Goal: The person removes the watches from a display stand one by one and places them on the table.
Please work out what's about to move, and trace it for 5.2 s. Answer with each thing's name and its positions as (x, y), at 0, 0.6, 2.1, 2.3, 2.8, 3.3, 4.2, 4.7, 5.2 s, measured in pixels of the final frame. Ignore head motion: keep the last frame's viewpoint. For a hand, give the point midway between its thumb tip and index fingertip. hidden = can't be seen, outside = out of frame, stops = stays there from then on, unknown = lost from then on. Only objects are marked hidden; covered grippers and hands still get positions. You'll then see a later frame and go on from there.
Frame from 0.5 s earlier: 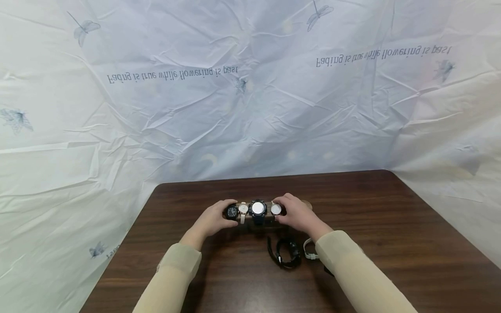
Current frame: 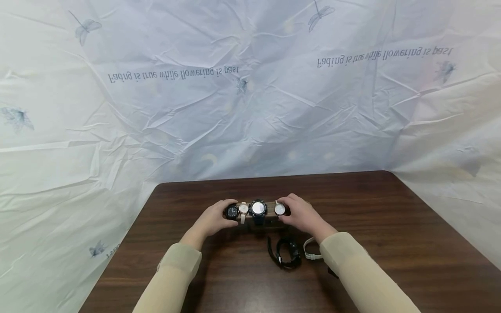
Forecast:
white-faced watch with pale strap: (279, 210) (288, 210) (303, 209) (303, 208) (305, 208) (308, 209) (310, 209) (312, 209) (315, 209)
right hand: (280, 212) (289, 212) (303, 210) (303, 210) (306, 210) (309, 210) (309, 211) (311, 212) (313, 213)

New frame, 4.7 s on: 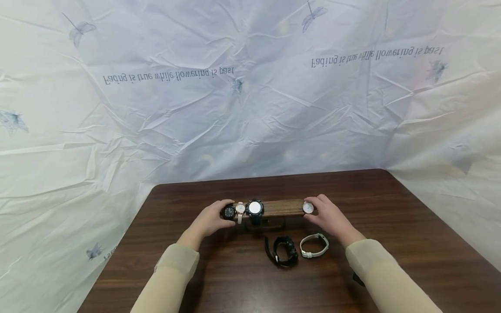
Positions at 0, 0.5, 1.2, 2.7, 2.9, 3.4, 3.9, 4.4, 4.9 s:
white-faced watch with pale strap: (308, 208) (311, 208) (315, 207) (309, 194) (304, 196) (295, 200) (289, 203) (286, 206) (280, 209)
right hand: (307, 211) (309, 211) (315, 210) (307, 195) (302, 197) (293, 201) (288, 205) (284, 208) (279, 211)

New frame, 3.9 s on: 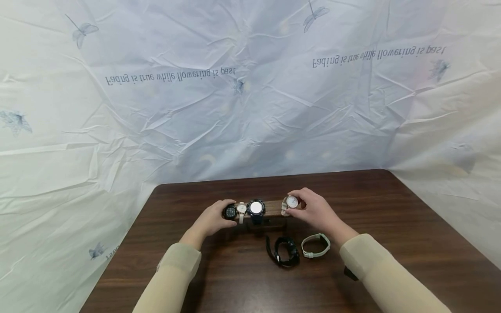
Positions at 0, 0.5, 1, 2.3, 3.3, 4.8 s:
white-faced watch with pale strap: (290, 203) (287, 206) (282, 209) (270, 221) (260, 235) (251, 246)
right hand: (289, 205) (285, 208) (280, 211) (270, 222) (262, 235) (258, 245)

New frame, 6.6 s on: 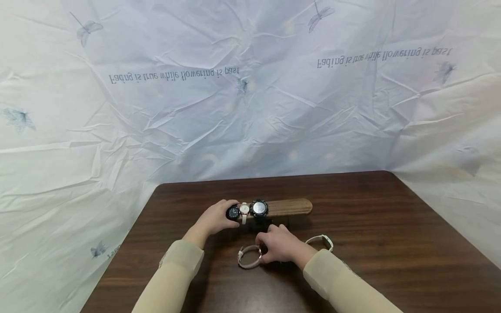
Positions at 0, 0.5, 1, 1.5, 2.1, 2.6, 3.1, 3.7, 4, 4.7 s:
right hand: (260, 258) (259, 258) (259, 258) (261, 251) (264, 240) (274, 224) (283, 216) (289, 212) stops

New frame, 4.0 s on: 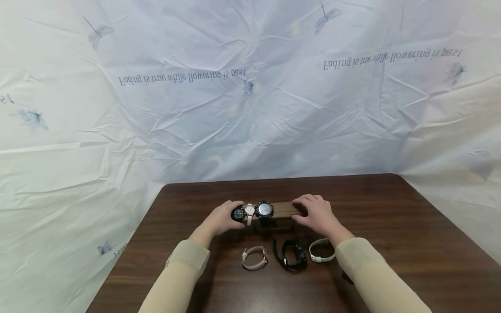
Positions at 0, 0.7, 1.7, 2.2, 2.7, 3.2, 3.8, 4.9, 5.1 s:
black watch with dark face: (239, 214) (239, 214) (238, 213) (238, 213) (239, 213) (238, 212) (235, 212) (228, 212) (227, 214)
left hand: (246, 216) (246, 216) (247, 215) (247, 215) (247, 213) (246, 214) (240, 213) (232, 215) (231, 217)

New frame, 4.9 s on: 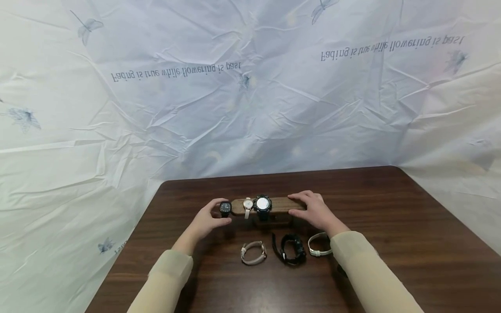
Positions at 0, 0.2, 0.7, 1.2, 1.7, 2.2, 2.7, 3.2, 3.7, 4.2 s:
black watch with dark face: (225, 209) (225, 210) (227, 219) (232, 228) (240, 235) (245, 245) (251, 257) (253, 264) (254, 270) (256, 273)
left hand: (230, 211) (229, 213) (231, 221) (237, 229) (245, 239) (250, 250) (256, 262) (259, 270) (262, 277) (265, 279)

